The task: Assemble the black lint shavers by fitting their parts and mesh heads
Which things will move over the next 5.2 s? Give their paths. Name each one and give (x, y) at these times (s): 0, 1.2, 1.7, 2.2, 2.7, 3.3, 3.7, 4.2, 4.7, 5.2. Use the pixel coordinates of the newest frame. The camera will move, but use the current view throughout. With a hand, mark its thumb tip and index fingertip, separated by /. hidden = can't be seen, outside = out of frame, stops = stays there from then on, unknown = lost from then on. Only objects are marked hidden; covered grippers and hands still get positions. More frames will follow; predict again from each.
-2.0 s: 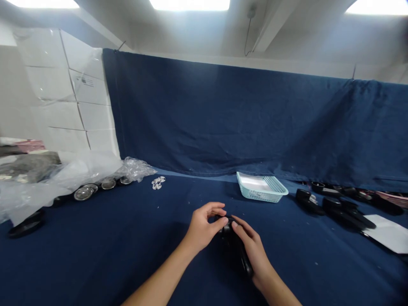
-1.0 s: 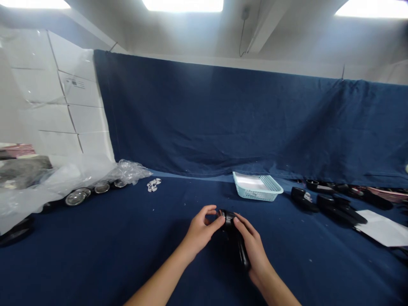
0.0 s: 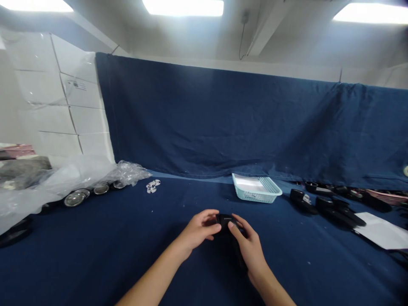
black lint shaver with mesh head: (232, 240) (231, 238) (231, 238) (232, 239) (234, 243) (234, 242) (233, 241) (233, 242) (236, 245) (233, 254)
left hand: (224, 224)/(220, 213) (226, 230)/(220, 212) (221, 219)/(217, 212) (218, 214)/(217, 215) (223, 235)/(225, 218) (225, 231)/(224, 213) (221, 220)/(219, 215) (225, 227)/(222, 217) (227, 231)/(224, 218) (232, 239)/(226, 217)
right hand: (230, 223)/(231, 215) (231, 223)/(230, 214) (230, 222)/(231, 214) (231, 222)/(231, 214) (234, 221)/(231, 216) (234, 221)/(230, 215) (233, 221)/(233, 212) (233, 222)/(229, 215) (232, 220)/(226, 221) (228, 223)/(218, 241)

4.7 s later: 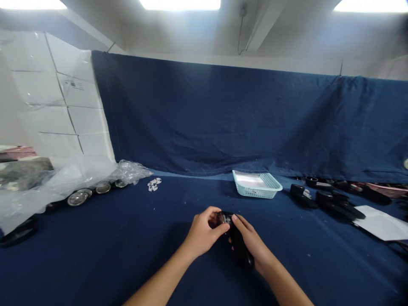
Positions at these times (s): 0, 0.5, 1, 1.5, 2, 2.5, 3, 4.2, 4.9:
black lint shaver with mesh head: (237, 240) (234, 248) (234, 255) (234, 258) (233, 254) (230, 261) (235, 258) (236, 238) (225, 225)
left hand: (228, 226)/(225, 213) (233, 233)/(227, 212) (229, 245)/(229, 219) (228, 254)/(230, 223) (229, 241)/(229, 218) (223, 255)/(229, 226) (229, 254)/(231, 225) (229, 227)/(226, 207) (221, 213)/(219, 206)
right hand: (233, 215)/(226, 216) (228, 218)/(219, 236) (225, 221)/(214, 242) (223, 223)/(212, 249) (225, 219)/(210, 243) (224, 226)/(210, 252) (224, 222)/(212, 250) (238, 213)/(222, 217) (231, 218)/(224, 216)

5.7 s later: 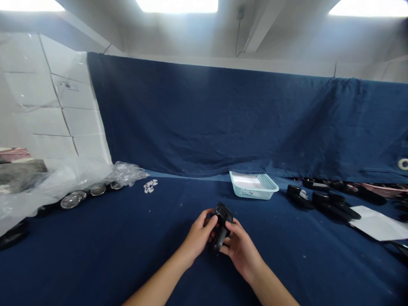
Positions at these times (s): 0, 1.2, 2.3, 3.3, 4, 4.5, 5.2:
black lint shaver with mesh head: (221, 227) (220, 230) (226, 235) (229, 237) stops
left hand: (217, 216)/(217, 211) (218, 218)/(217, 214) (222, 224)/(219, 214) (222, 225)/(220, 215) (220, 220)/(218, 210) (220, 223)/(218, 210) (220, 227)/(219, 215)
right hand: (226, 223)/(224, 217) (226, 219)/(219, 219) (230, 218)/(220, 221) stops

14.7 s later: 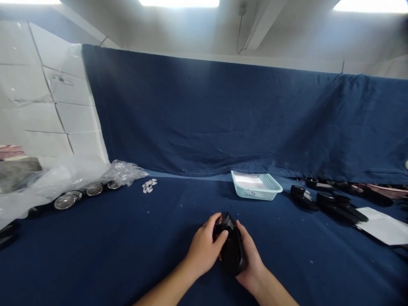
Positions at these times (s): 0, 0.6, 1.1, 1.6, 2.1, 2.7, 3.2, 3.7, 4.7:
black lint shaver with mesh head: (232, 243) (233, 243) (232, 244) (234, 248) (234, 256) (236, 266) (227, 249) (221, 229) (230, 227)
left hand: (225, 232)/(223, 214) (225, 229)/(223, 215) (224, 227)/(223, 215) (227, 227)/(222, 213) (229, 234)/(224, 216) (232, 250)/(229, 224) (223, 224)/(220, 214) (218, 216)/(219, 216) (231, 243)/(228, 220)
right hand: (233, 223)/(223, 229) (234, 222)/(223, 230) (233, 221)/(223, 230) (234, 220)/(217, 235) (229, 224)/(212, 241) (227, 229)/(213, 252) (228, 224)/(212, 235) (230, 222)/(222, 218) (240, 215)/(234, 213)

